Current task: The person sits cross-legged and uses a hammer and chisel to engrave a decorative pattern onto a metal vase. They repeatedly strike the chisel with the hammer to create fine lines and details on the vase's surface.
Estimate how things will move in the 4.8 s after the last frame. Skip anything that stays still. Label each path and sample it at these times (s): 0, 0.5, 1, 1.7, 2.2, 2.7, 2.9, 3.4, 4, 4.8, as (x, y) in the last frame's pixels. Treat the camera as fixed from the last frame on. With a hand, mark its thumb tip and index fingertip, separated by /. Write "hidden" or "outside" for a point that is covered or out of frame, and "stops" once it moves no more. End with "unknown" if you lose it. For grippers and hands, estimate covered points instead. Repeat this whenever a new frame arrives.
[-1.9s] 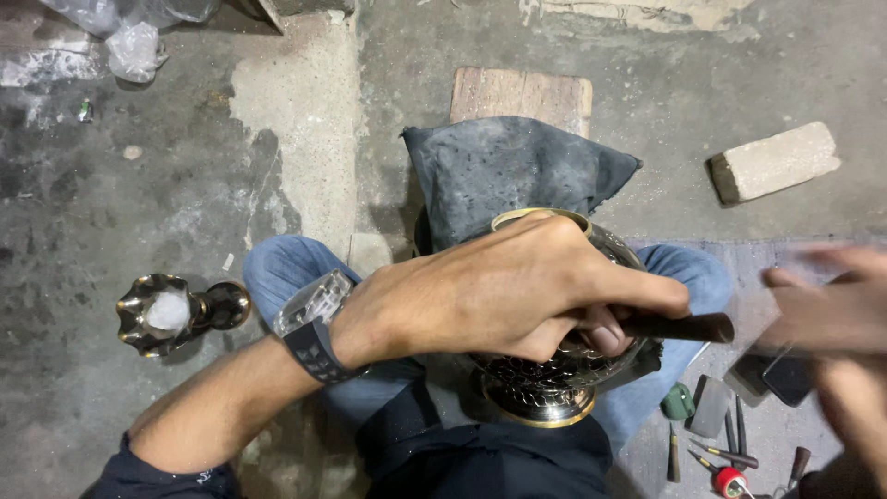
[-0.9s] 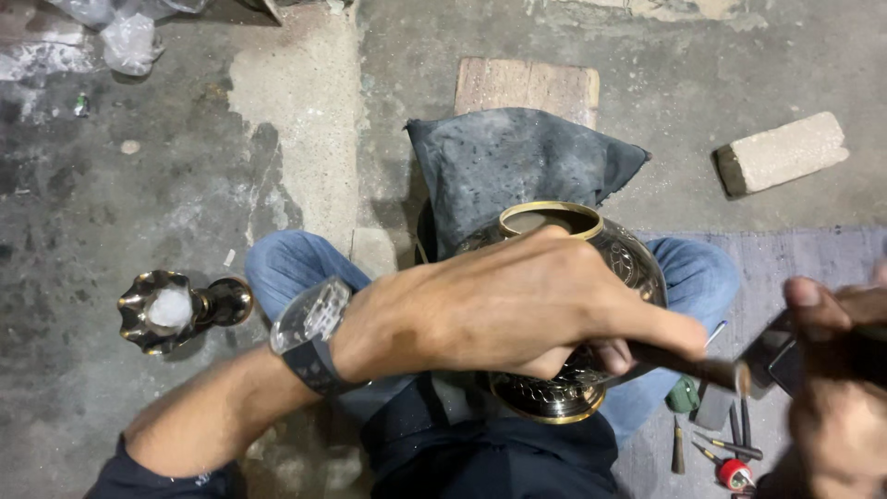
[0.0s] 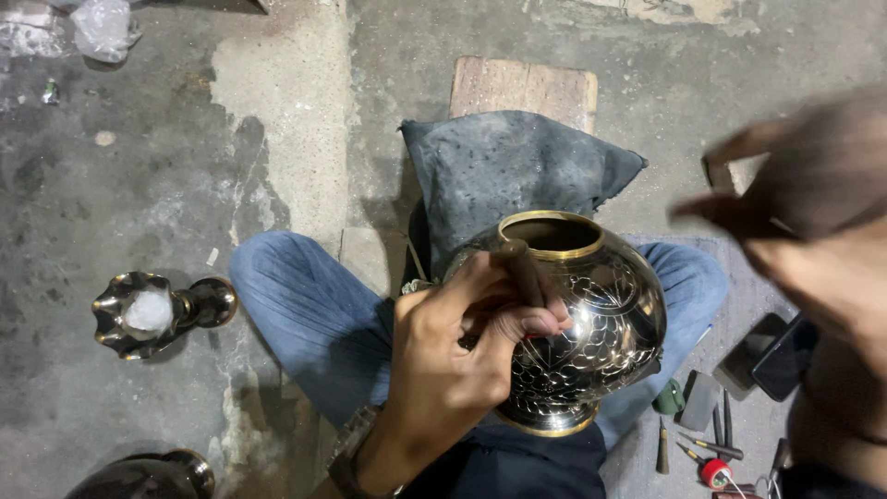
metal engraving chisel: (532, 286) (524, 283) (509, 296) (529, 333) (607, 378) (682, 448) (656, 433) (548, 345) (568, 249) (553, 247)
flat wooden mallet stick: (825, 169) (510, 152) (435, 200) (535, 239) outside (853, 326) (761, 303) (823, 336) (772, 129) (740, 49)
left hand: (531, 300)/(543, 295) (514, 296)/(534, 289) (512, 302)/(512, 302) (548, 338)/(527, 328) (586, 391)/(619, 347) (590, 412)/(687, 417) (601, 425)/(651, 411) (531, 339)/(573, 345) (534, 259)/(570, 250) (536, 265)/(546, 264)
right hand: (704, 223)/(724, 180) (626, 150)/(573, 106) (600, 160)/(512, 152) (701, 172)/(597, 129) (786, 221)/(784, 158) (798, 292)/(793, 273) (811, 315)/(789, 267) (702, 315)/(736, 304) (680, 199)/(699, 160) (623, 117)/(640, 70)

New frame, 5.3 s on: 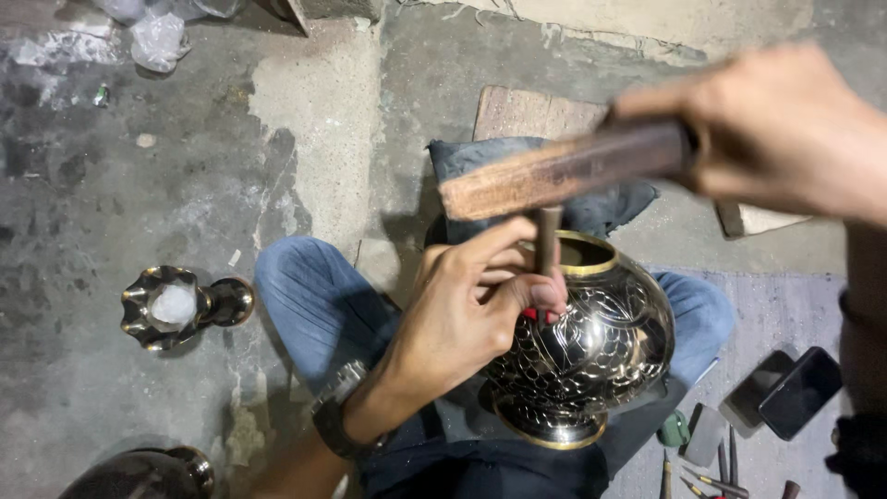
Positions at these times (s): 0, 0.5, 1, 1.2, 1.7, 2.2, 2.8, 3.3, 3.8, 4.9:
metal engraving chisel: (545, 261) (509, 277) (519, 277) (509, 280) (483, 310) (534, 285) (630, 274) (639, 306) (636, 312) (556, 262)
flat wooden mallet stick: (568, 169) (464, 194) (506, 171) (451, 174) (470, 241) (582, 184) (851, 222) (835, 261) (837, 273) (578, 171)
left hand: (541, 278)/(558, 264) (539, 296)/(525, 285) (546, 292)/(539, 288) (543, 297)/(532, 290) (526, 320)/(505, 318) (553, 308)/(554, 274) (598, 299)/(634, 254) (589, 319)/(648, 306) (576, 316)/(650, 304) (537, 295)/(546, 296)
right hand: (650, 171)/(628, 141) (580, 143)/(516, 132) (637, 142)/(602, 141) (602, 126)/(490, 108) (558, 164)/(546, 169) (663, 181)/(625, 90) (757, 233)/(777, 199) (752, 253)/(769, 205) (744, 266)/(753, 250) (673, 160)/(617, 121)

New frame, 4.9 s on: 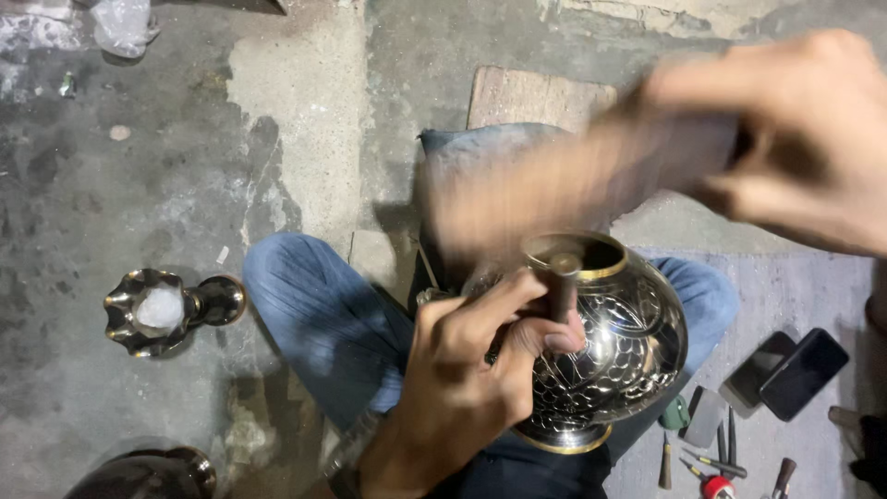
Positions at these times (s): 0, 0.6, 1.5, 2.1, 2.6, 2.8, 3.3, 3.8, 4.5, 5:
metal engraving chisel: (561, 297) (497, 325) (496, 362) (573, 312) (642, 323) (635, 331) (657, 350) (658, 365) (568, 349) (526, 368)
flat wooden mallet stick: (582, 180) (418, 223) (456, 316) (721, 198) outside (712, 242) (764, 263) (850, 239) (586, 214) (519, 302)
left hand: (540, 335)/(550, 338) (528, 328)/(515, 329) (540, 367)/(519, 364) (587, 342)/(599, 305) (621, 345)/(647, 316) (619, 348)/(646, 323) (628, 376)/(652, 358) (610, 390)/(654, 351) (556, 360)/(577, 342) (540, 357)/(545, 358)
right hand: (691, 166)/(627, 123) (583, 168)/(492, 144) (603, 219)/(578, 190) (751, 223)/(759, 152) (787, 232)/(806, 150) (763, 253)/(765, 183) (795, 282)/(786, 215) (758, 264)/(747, 229) (708, 190)/(678, 127) (565, 255)/(476, 222)

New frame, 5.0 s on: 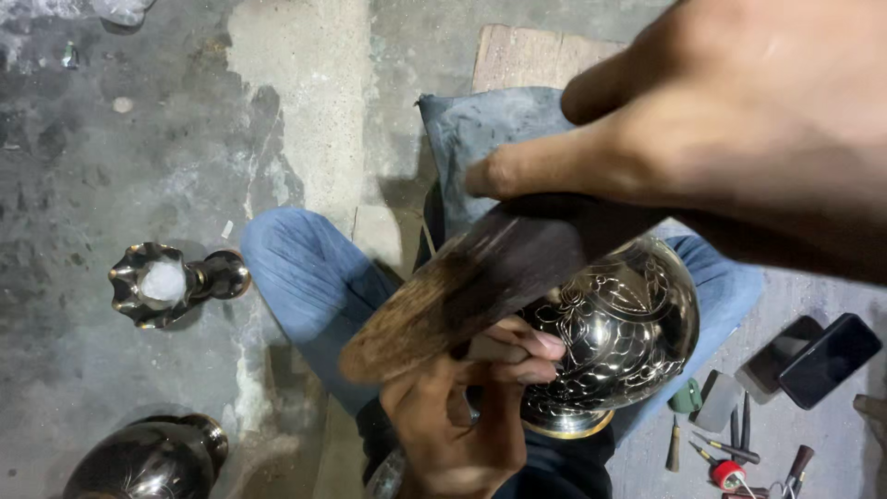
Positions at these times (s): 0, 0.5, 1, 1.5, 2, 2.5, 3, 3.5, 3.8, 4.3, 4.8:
metal engraving chisel: (496, 352) (499, 353) (254, 143) (279, 159) (268, 267) (269, 301) (275, 286) (295, 252) (310, 224) (423, 224) (441, 203)
flat wooden mallet stick: (485, 277) (435, 301) (844, 188) (820, 267) (850, 407) (875, 460) (872, 465) (875, 431) (872, 388) (827, 292) (739, 251)
left hand: (514, 340)/(517, 342) (564, 326)/(540, 314) (278, 144)/(252, 141) (295, 158)/(284, 150) (285, 251)/(268, 249) (290, 283)/(264, 277) (297, 272)/(275, 266) (316, 245)/(298, 234) (327, 221)/(309, 208) (447, 235)/(429, 211) (465, 211)/(447, 195)
right hand: (541, 222)/(437, 183) (605, 129)/(615, 126) (774, 228)/(818, 211) (750, 275)/(832, 270) (780, 392)/(878, 392) (803, 430)/outside (790, 430)/outside (798, 397)/outside (793, 364)/outside (757, 301)/(753, 301) (694, 286)/(674, 274)

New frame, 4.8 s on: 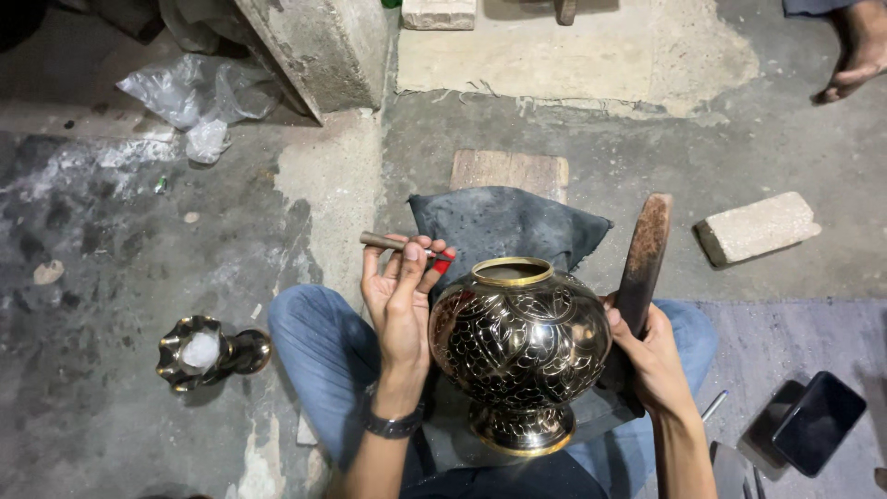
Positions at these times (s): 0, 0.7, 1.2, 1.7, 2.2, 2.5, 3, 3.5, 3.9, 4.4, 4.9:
metal engraving chisel: (402, 245) (406, 247) (397, 226) (478, 262) (501, 270) (488, 270) (456, 264) (429, 273) (406, 287) (441, 264) (457, 259)
flat wooden mallet stick: (639, 284) (644, 291) (682, 260) (684, 218) (664, 169) (550, 214) (464, 202) (444, 190) (370, 214) (463, 113) (593, 109)
left hand: (417, 249)/(407, 241) (418, 253)/(409, 241) (417, 235)/(408, 220) (470, 286)/(489, 267) (479, 288)/(506, 276) (469, 277)/(494, 272) (462, 279)/(464, 269) (444, 280)/(438, 273) (425, 295)/(419, 290) (448, 284)/(453, 261) (448, 273)/(458, 267)
right hand: (609, 312)/(601, 310) (623, 317)/(615, 297) (642, 293)/(648, 262) (665, 210)/(655, 216) (624, 206)/(631, 185) (567, 234)/(531, 188) (531, 188)/(467, 174) (509, 175)/(486, 163) (437, 179)/(393, 176) (480, 172)/(470, 101) (527, 174)/(521, 141)

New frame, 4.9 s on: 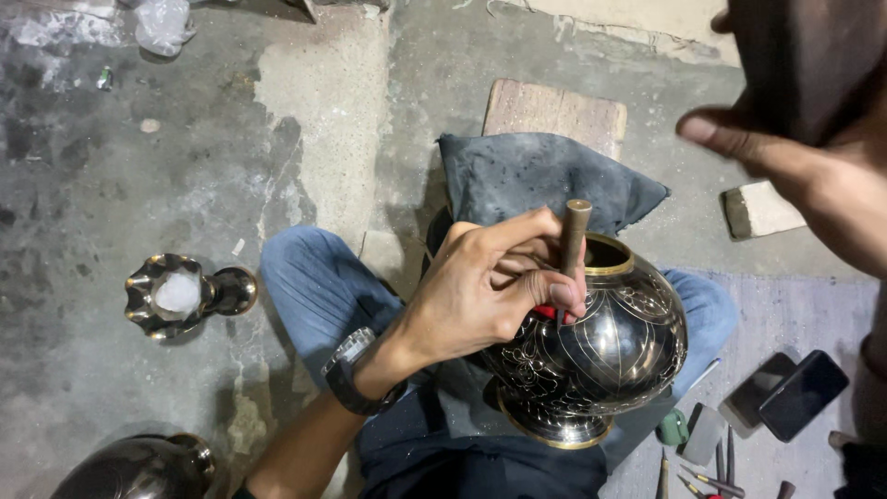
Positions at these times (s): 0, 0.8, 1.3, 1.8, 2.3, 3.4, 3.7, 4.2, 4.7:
metal engraving chisel: (570, 255) (622, 300) (634, 343) (625, 317) (603, 291) (503, 303) (487, 313) (557, 282) (584, 275)
flat wooden mallet stick: (804, 67) (751, 252) outside outside (859, 133) (477, 226) (383, 242) (671, 76) (791, 104)
left hand: (554, 272)/(571, 266) (583, 305)/(634, 293) (577, 331)/(652, 338) (574, 322)/(627, 321) (562, 302)/(606, 301) (524, 305)/(519, 303) (518, 332)/(509, 327) (569, 305)/(569, 278) (570, 297)/(589, 283)
right hand: (664, 145)/(664, 96) (764, 296)/(768, 231) (791, 355)/(797, 276) (800, 288)/(841, 269) (745, 226)/(785, 153) (580, 176)/(521, 167) (509, 195)/(503, 181) (681, 157)/(668, 78) (694, 167)/(687, 135)

